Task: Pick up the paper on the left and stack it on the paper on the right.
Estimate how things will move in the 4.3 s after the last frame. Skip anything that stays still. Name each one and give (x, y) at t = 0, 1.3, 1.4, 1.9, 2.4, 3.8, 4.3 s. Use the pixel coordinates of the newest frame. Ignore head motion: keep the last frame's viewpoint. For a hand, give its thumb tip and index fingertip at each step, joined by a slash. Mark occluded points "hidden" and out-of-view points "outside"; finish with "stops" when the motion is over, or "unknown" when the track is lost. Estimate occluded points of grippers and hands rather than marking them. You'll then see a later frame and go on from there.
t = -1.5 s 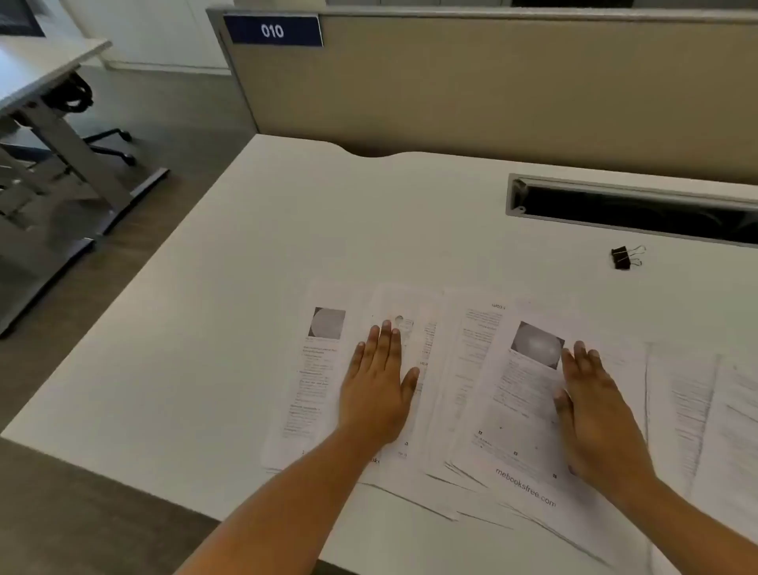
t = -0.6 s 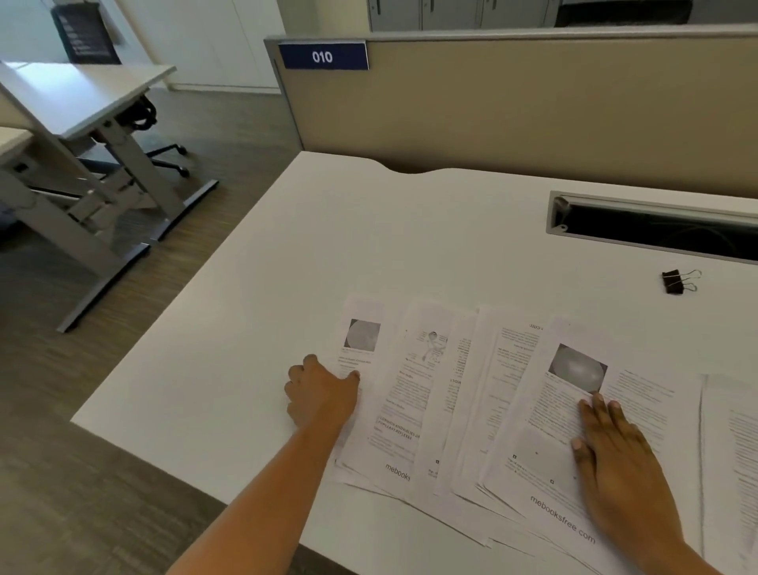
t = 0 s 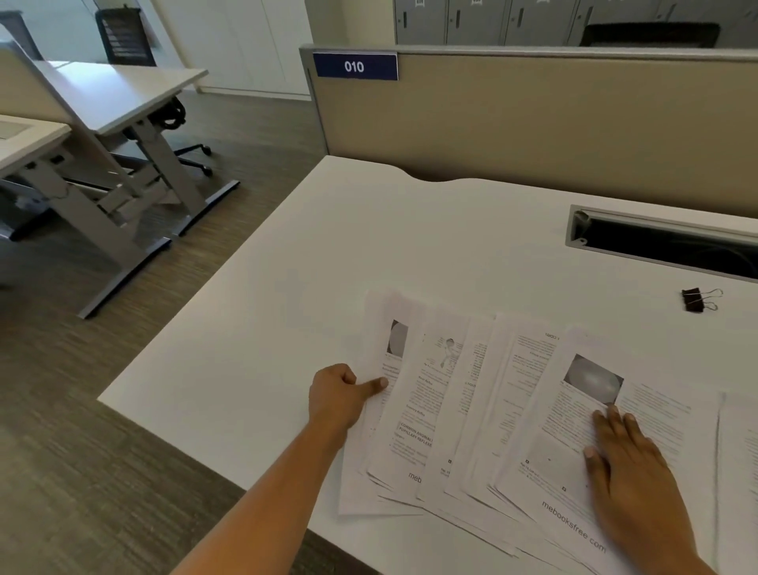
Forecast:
printed sheet with funnel-shaped drawing: (365, 415) (257, 241) (279, 223) (500, 373) (533, 420) hidden hidden
exam question sheet with round stamp: hidden hidden hidden outside outside (636, 437) (619, 421)
printed sheet with two round photos: (385, 373) (350, 391) stops
left hand: (387, 379)/(347, 385) (191, 236)/(206, 230) (211, 223)/(226, 217) (448, 325)/(464, 322) (484, 360)/(494, 353) (540, 387)/(557, 385) (513, 381)/(519, 374)
right hand: (590, 447)/(601, 417) (617, 463)/(631, 428) (656, 474)/(676, 442) outside outside (695, 479)/(699, 455) outside

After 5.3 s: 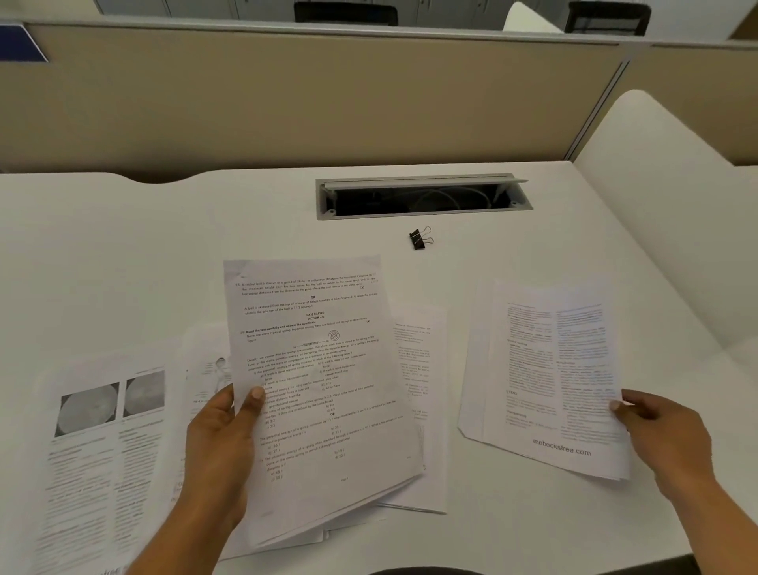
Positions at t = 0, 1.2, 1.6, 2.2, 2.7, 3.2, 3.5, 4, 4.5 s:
two-column text sheet: (557, 379) (368, 380) (370, 403) (274, 417) (278, 435) (279, 435) (294, 417) (302, 345) hidden
printed sheet with two round photos: (95, 474) (95, 474) (95, 474) (95, 474) (95, 474) (81, 462) outside (212, 359) (279, 378)
left hand: (259, 384)/(267, 373) (310, 380)/(324, 374) (295, 368)/(322, 366) (161, 406)/(155, 398) (113, 495)/(9, 514) (32, 475)/(50, 486) outside (113, 404)/(137, 390) (205, 390)/(203, 378)
right hand: (615, 402)/(615, 394) (464, 389)/(463, 384) (442, 387)/(433, 378) (390, 394)/(381, 389) (409, 392)/(403, 389) (408, 398)/(406, 386) (416, 393)/(409, 386) (369, 382)/(358, 374) (354, 369)/(336, 366)

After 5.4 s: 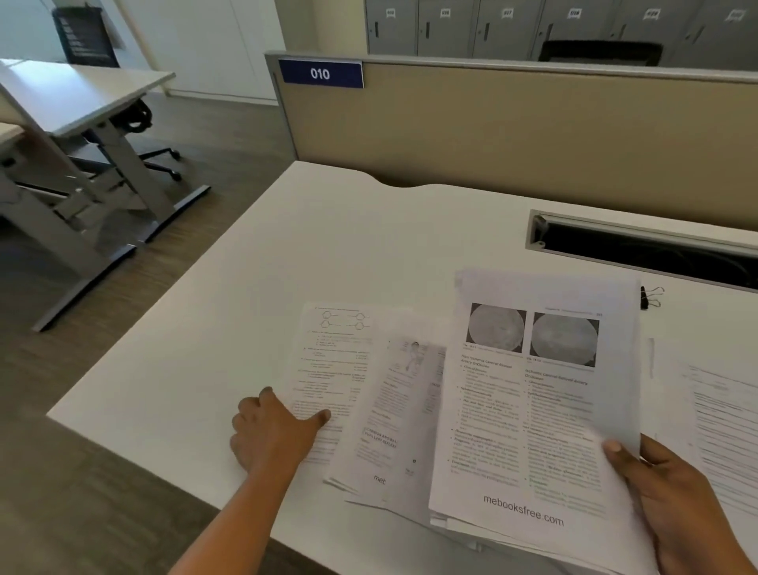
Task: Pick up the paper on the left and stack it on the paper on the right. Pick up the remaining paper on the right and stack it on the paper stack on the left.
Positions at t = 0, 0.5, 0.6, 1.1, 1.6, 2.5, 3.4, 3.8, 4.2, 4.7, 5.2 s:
question sheet with hexagon diagrams: (322, 385) (325, 389) (323, 387) (285, 309) (515, 366) (586, 320) (593, 363) (570, 388) (532, 388) (519, 381) (495, 370)
question sheet with boxed table: (720, 433) (720, 433) (720, 433) (720, 433) (720, 433) (720, 433) (720, 433) (720, 433) outside outside outside
left hand: (329, 410)/(267, 394) (300, 387)/(295, 403) (286, 380)/(292, 400) (207, 324)/(224, 320) (425, 365)/(443, 366) (501, 370)/(511, 342) (507, 356)/(518, 354) (491, 367)/(500, 368) (458, 365)/(468, 361) (449, 363)/(458, 358) (472, 369)/(480, 367)
right hand: (601, 445)/(594, 427) (594, 446)/(584, 428) (598, 447)/(589, 429) (595, 450)/(586, 434) (572, 426)/(562, 410) (632, 395)/(623, 368) (646, 411)/(628, 401) (725, 427)/(695, 426) outside outside (746, 452)/(725, 425)

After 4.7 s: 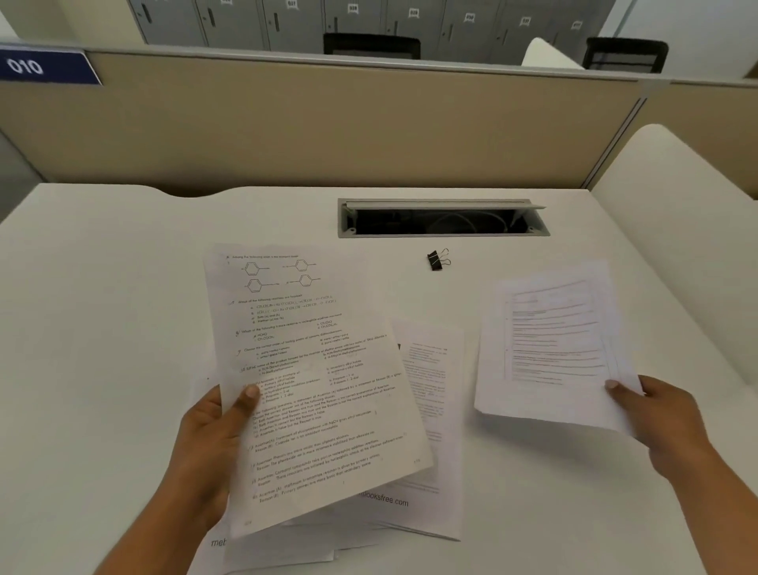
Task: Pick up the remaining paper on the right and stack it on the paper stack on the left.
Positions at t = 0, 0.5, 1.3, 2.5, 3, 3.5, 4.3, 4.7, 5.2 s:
question sheet with hexagon diagrams: (317, 385) (293, 384) hidden hidden hidden hidden hidden hidden hidden
question sheet with boxed table: (557, 346) (428, 328) (366, 374) (297, 418) (291, 415) (294, 398) hidden hidden hidden
printed sheet with one photo and grid: (436, 421) (436, 421) (436, 421) (431, 399) (441, 388) (484, 315) (345, 396) (356, 393) (312, 396)
left hand: (257, 387)/(268, 377) (281, 385)/(293, 379) (304, 396)/(320, 386) (223, 431)/(243, 422) (215, 429)/(233, 418) (225, 416)/(240, 402) (285, 403)/(301, 390) (268, 388)/(299, 381) (240, 406)/(254, 388)
right hand: (610, 383)/(613, 380) (490, 380)/(480, 360) (426, 402)/(415, 389) (457, 428)/(504, 392) (504, 403)/(505, 404) (535, 370)/(540, 363) (418, 388)/(428, 379) (426, 392)/(415, 386) (453, 395)/(475, 386)

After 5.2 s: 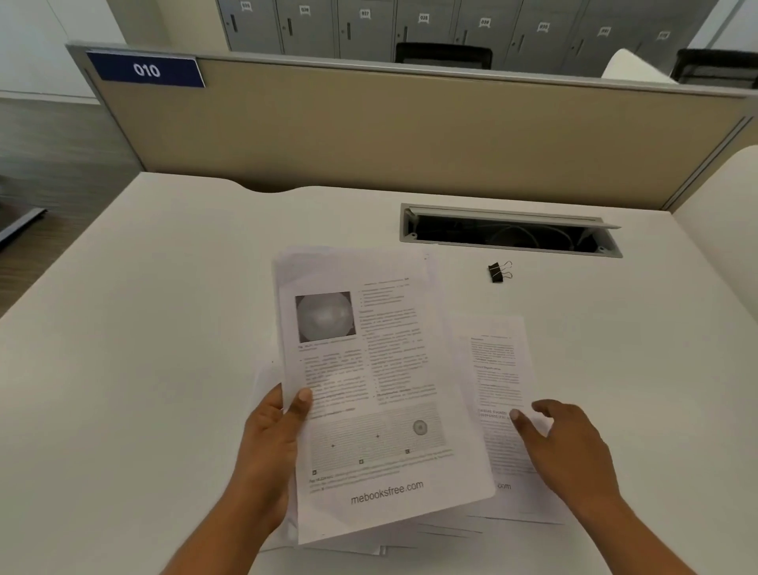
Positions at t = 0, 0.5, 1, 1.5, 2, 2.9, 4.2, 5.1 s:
printed sheet with one photo and grid: (377, 391) (354, 404) (344, 404) (351, 406) (341, 402) hidden hidden hidden
printed sheets with waveform graph: (500, 403) (493, 413) (517, 399) (533, 391) (567, 357) (417, 388) (403, 375) (381, 386)
dense single-column text sheet: hidden hidden hidden hidden hidden (530, 362) (535, 399) (570, 314)
left hand: (310, 391)/(322, 376) (290, 403)/(302, 388) (278, 400)/(290, 389) (284, 400)/(297, 390) (277, 401)/(288, 388) (339, 381)/(363, 376) (333, 386)/(346, 367) (317, 395)/(327, 379)
right hand: (512, 410)/(534, 405) (504, 442)/(537, 431) (560, 428)/(561, 429) (594, 419)/(590, 415) (614, 404)/(603, 399) (481, 399)/(467, 388) (534, 428)/(594, 425) (636, 349)/(630, 351)

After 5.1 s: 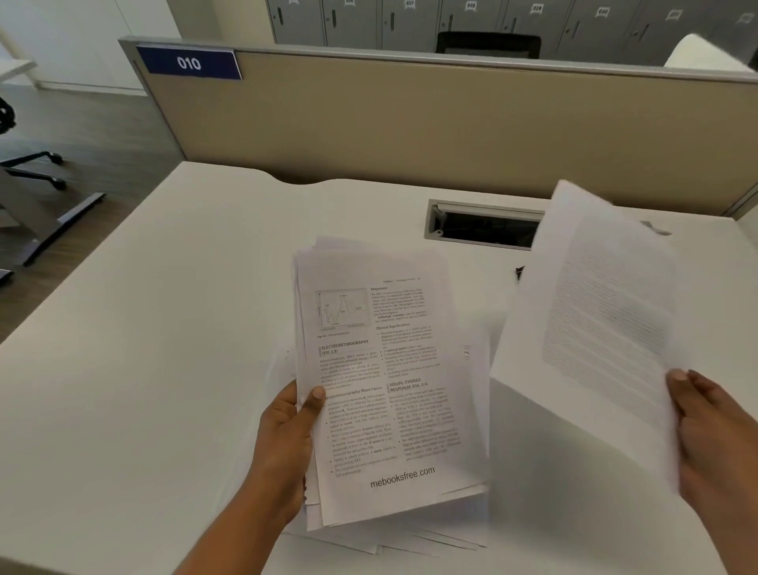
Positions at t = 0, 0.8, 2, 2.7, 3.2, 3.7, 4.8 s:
dense single-column text sheet: (598, 326) (438, 393) (469, 386) (489, 392) (483, 395) (482, 390) hidden
printed sheets with eye pathway diagram: (256, 416) (256, 416) (256, 416) (248, 457) (213, 456) (218, 437) (345, 390)
left hand: (323, 388)/(334, 374) (354, 385)/(371, 372) (311, 403)/(277, 385) (297, 421)/(287, 436) (271, 395)/(276, 398) (258, 395)/(267, 393) (321, 360)/(325, 354)
right hand: (671, 370)/(664, 373) (493, 382)/(488, 370) (515, 408)/(507, 393) (533, 423)/(524, 407) (527, 420)/(522, 406) (527, 415)/(521, 402) (464, 401)/(461, 394)

